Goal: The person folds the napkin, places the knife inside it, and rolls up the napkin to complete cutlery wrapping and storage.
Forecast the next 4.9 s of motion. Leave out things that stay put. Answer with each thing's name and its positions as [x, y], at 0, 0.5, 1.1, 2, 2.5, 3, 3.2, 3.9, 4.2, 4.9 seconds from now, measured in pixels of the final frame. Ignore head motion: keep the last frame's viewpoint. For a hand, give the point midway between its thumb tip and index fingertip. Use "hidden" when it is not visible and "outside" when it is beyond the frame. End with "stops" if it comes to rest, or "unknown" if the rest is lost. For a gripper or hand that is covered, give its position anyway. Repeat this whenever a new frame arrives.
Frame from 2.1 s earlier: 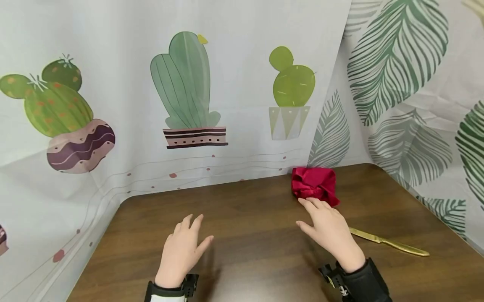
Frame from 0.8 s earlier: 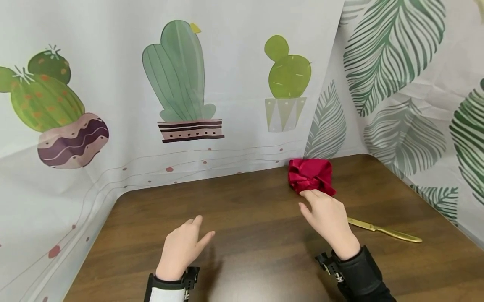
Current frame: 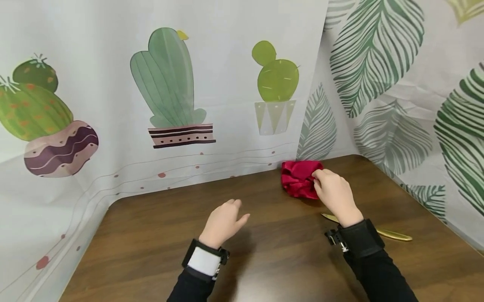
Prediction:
red satin napkin: [301, 179] [301, 179] [304, 178] [304, 178] [288, 181] [263, 189] [252, 195] [242, 207] [242, 207] [233, 220]
left hand: [241, 212] [274, 194] [298, 195] [284, 188] [250, 180] [214, 186] [196, 192] [172, 209] [169, 210] [148, 215]
right hand: [311, 179] [307, 175] [314, 191] [311, 192] [298, 181] [293, 179] [292, 180] [299, 186] [303, 187] [321, 181]

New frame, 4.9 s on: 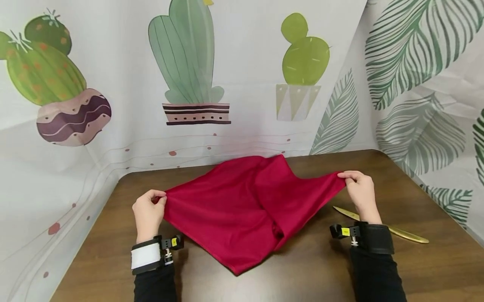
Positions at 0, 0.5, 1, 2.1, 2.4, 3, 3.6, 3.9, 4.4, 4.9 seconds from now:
red satin napkin: [248, 208] [246, 207] [244, 207] [245, 205] [246, 204] [246, 204] [247, 201] [247, 197] stops
left hand: [160, 195] [149, 203] [140, 210] [167, 196] [204, 195] [255, 235] [256, 247] [247, 231] [221, 212] [202, 203]
right hand: [340, 176] [347, 175] [346, 179] [329, 180] [298, 189] [273, 216] [277, 215] [283, 202] [291, 193] [289, 198]

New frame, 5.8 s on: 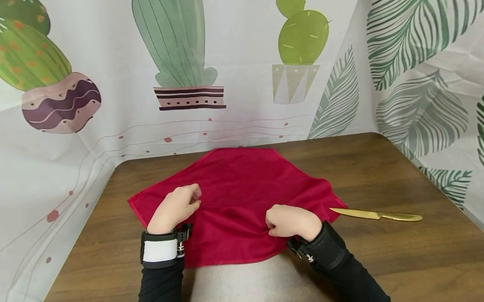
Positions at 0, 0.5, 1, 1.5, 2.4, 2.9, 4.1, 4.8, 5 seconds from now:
red satin napkin: [238, 206] [238, 210] [238, 210] [237, 211] [245, 211] [251, 214] [253, 213] [261, 217] [261, 218]
left hand: [196, 201] [200, 200] [196, 206] [197, 211] [198, 214] [201, 210] [209, 198] [211, 206] [211, 207]
right hand: [271, 234] [267, 219] [304, 185] [312, 186] [323, 174] [328, 192] [328, 185] [297, 165] [303, 166]

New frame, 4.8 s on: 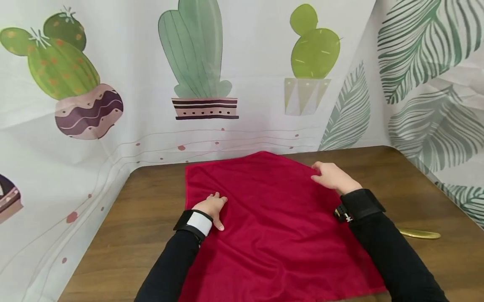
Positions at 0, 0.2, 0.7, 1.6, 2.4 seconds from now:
right hand: [308, 174] [314, 175] [310, 172] [324, 172] [326, 177]

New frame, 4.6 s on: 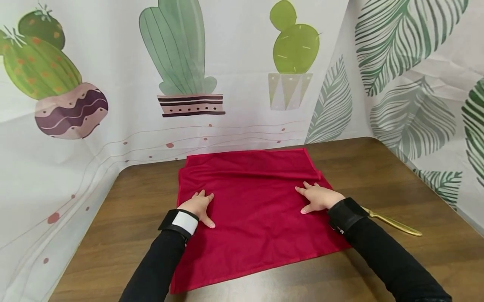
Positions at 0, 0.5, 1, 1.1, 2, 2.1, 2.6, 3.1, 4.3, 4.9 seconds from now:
red satin napkin: [256, 213] [255, 217] [255, 217] [255, 217] [256, 220] [256, 221] [262, 218] [273, 220] [281, 212] [286, 218]
gold table knife: [377, 216] [377, 216] [374, 214] [376, 215] [378, 216] [391, 220] stops
left hand: [211, 211] [208, 222] [190, 265] [185, 274] [170, 290] [169, 289] [199, 240] [226, 244] [207, 228] [188, 229]
right hand: [294, 200] [301, 218] [371, 217] [376, 219] [371, 210] [362, 203] [277, 219] [227, 249] [262, 226] [311, 234]

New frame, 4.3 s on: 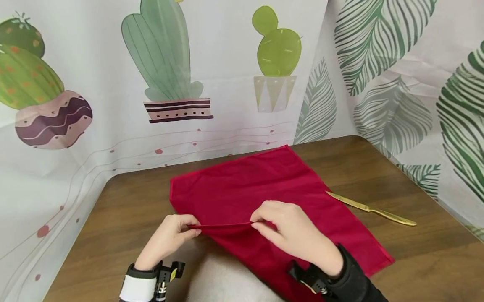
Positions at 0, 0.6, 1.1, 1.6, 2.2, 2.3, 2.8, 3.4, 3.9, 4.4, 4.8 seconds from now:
red satin napkin: [271, 211] [275, 217] [277, 220] [277, 224] [270, 226] [270, 224] [258, 217] [257, 220] [255, 219] [250, 219] [249, 219]
left hand: [197, 232] [178, 234] [161, 237] [148, 247] [134, 254] [132, 256] [125, 257] stops
right hand: [250, 225] [296, 229] [346, 236] [351, 229] [294, 169] [288, 160] [267, 152] [258, 166] [256, 166] [248, 169] [246, 172]

